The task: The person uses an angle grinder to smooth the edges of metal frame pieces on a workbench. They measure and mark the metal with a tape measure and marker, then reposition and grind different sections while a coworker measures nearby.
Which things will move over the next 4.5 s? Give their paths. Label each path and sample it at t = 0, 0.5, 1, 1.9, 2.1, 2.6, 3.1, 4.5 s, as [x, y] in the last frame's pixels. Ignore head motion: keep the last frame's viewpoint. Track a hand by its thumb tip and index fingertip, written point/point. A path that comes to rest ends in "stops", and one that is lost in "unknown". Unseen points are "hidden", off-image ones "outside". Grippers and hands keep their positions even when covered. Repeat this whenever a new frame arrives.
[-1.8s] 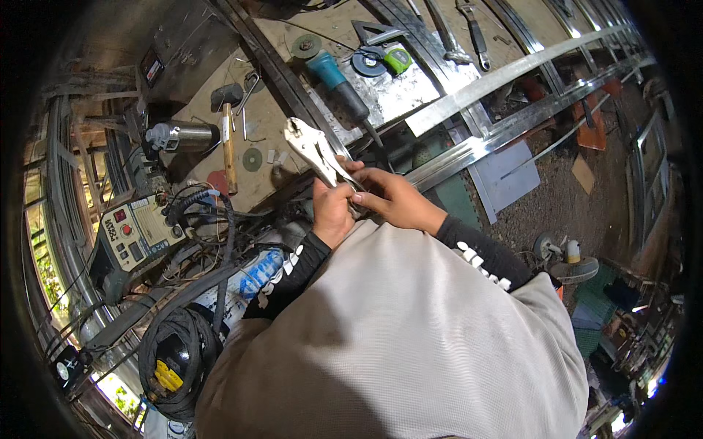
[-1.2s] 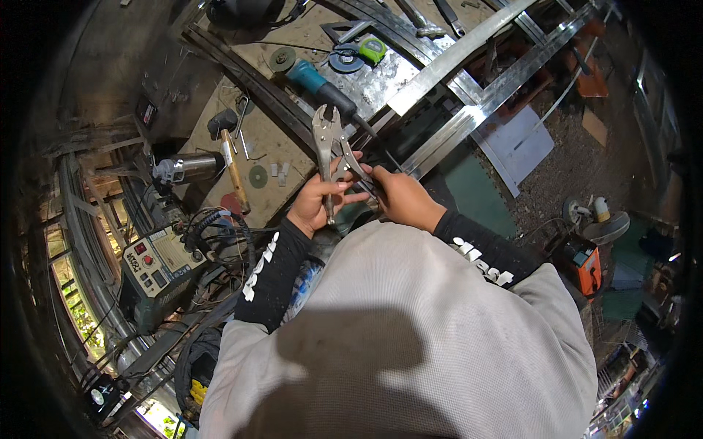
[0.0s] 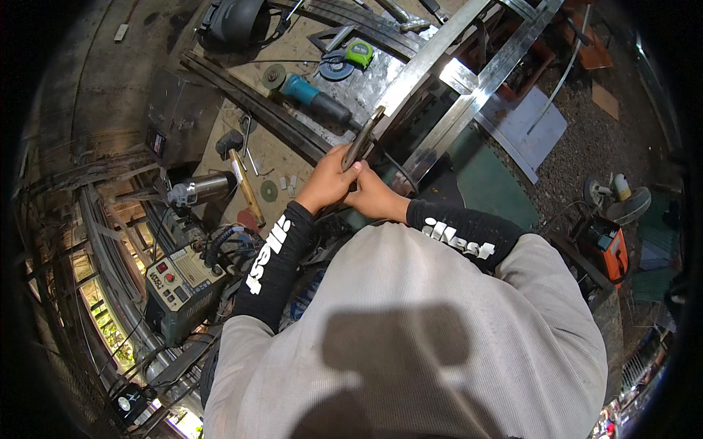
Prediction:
silver locking pliers: [359, 145] [358, 145] [361, 142] [347, 131] [345, 124] [360, 98] [378, 108] [410, 128]
teal and black angle grinder: [310, 98] [310, 98] [310, 98] [307, 93] [315, 94] [398, 128] [612, 114] [488, 110]
long flat steel strip: [445, 38] [443, 36] [441, 32] outside outside outside outside outside
left hand: [359, 164]/[359, 149] [357, 163]/[356, 143] [365, 155]/[361, 164] [353, 145]/[346, 144] [350, 137]/[344, 135] [366, 110]/[354, 116] [381, 117]/[370, 120] [414, 130]/[404, 134]
right hand: [333, 198]/[340, 163] [333, 190]/[342, 165] [334, 191]/[341, 162] [328, 124]/[336, 95] [336, 125]/[350, 101] [424, 168]/[422, 161] [578, 180]/[587, 145] [480, 79]/[490, 106]

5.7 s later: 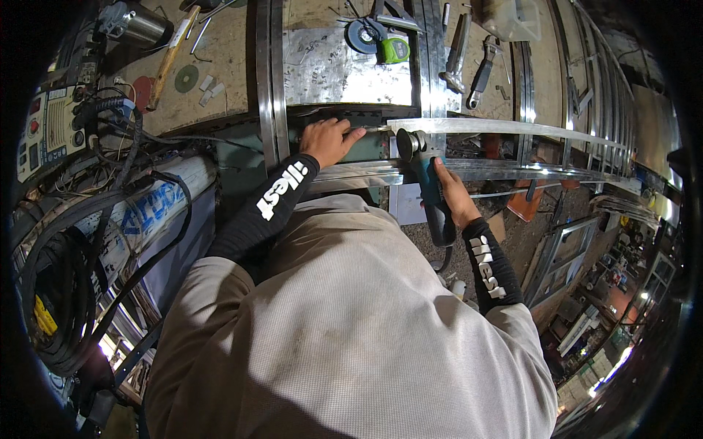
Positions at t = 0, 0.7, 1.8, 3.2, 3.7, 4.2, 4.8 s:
teal and black angle grinder: [431, 187] [432, 186] [433, 177] [432, 170] [432, 166] [431, 167] [433, 177]
right hand: [438, 158]/[425, 175] [438, 157]/[426, 173] [440, 149]/[425, 166] [439, 140]/[426, 158] [438, 136]/[426, 153] [440, 137]/[425, 154] [441, 149]/[427, 167]

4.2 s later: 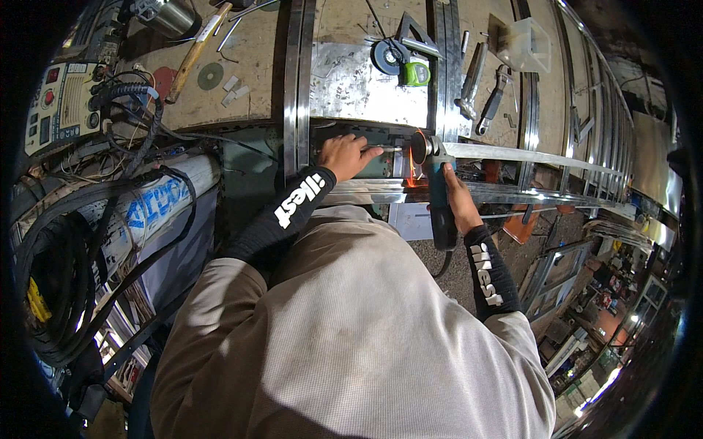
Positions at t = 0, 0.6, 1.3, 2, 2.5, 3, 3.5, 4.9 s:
teal and black angle grinder: [438, 191] [439, 200] [439, 187] [439, 206] [439, 188] [439, 193] [439, 197] [437, 199]
right hand: [449, 164]/[432, 177] [449, 175]/[433, 190] [448, 161]/[433, 172] [449, 180]/[433, 193] [450, 162]/[432, 175] [451, 168]/[434, 180] [451, 174]/[434, 186] [447, 181]/[431, 191]

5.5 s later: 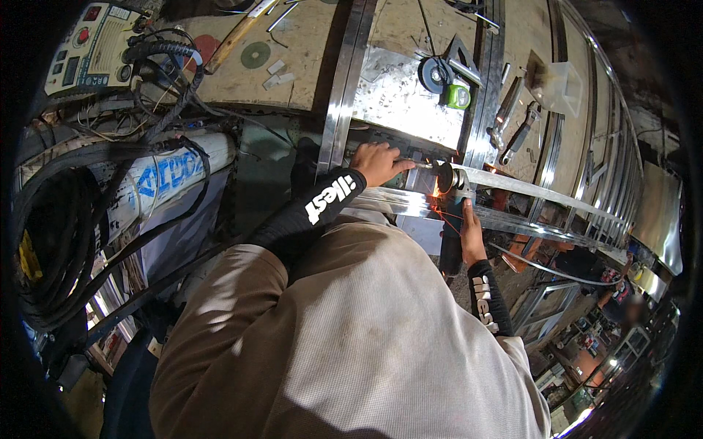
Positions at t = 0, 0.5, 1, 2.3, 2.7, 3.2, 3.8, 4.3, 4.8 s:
left hand: [412, 166]/[392, 161] [412, 166]/[392, 160] [412, 166]/[392, 160] [411, 167]/[392, 162] [411, 168]/[391, 162] [401, 172]/[387, 164] stops

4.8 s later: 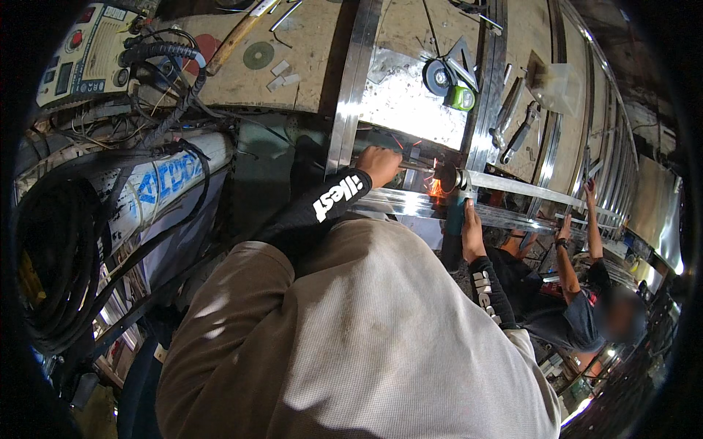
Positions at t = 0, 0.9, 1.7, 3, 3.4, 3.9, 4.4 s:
silver locking pliers: [408, 166] [407, 166] [407, 168] [406, 165] [404, 164] [403, 141] [361, 137]
teal and black angle grinder: [455, 216] [454, 217] [453, 217] [451, 218] [450, 218] [455, 213] [459, 182]
small rectangular steel piece: hidden hidden hidden hidden [433, 169] [438, 130] [390, 93]
left hand: [401, 170]/[391, 165] [402, 172]/[391, 167] [401, 172]/[391, 167] [395, 168]/[391, 163] [393, 170]/[389, 163] [403, 153]/[391, 146] [371, 161]/[361, 150]
right hand: [471, 200]/[452, 204] [471, 201]/[453, 205] [469, 202]/[452, 205] [468, 203]/[454, 206] [463, 204]/[454, 203] [475, 208]/[455, 207] [444, 197]/[470, 173]

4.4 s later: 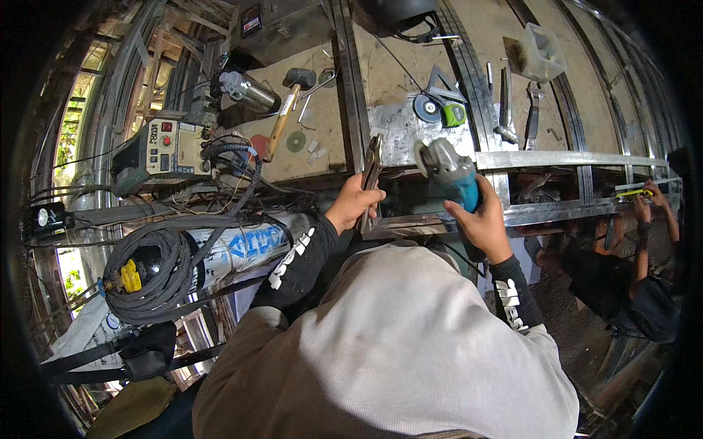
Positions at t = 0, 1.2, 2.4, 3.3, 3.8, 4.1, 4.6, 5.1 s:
silver locking pliers: [371, 178] [330, 182] [275, 195] [319, 158] [311, 157] [308, 160] [321, 161] [324, 169]
teal and black angle grinder: [460, 185] [409, 173] [398, 143] [397, 121] stops
small rectangular steel piece: [379, 137] [339, 136] [273, 159] [319, 124] hidden hidden hidden hidden
left hand: [385, 194]/[375, 188] [340, 203]/[334, 196] [289, 206]/[282, 203] [327, 153]/[322, 167] [310, 145]/[321, 151] [315, 156]/[324, 156] [316, 166]/[324, 173] [326, 179]/[332, 189]
right hand: [449, 203]/[470, 174] [403, 187]/[427, 164] [382, 177]/[398, 172] [383, 162]/[409, 146] [381, 156]/[404, 142] [308, 185]/[327, 183] [311, 180]/[316, 176] [323, 187]/[323, 187]

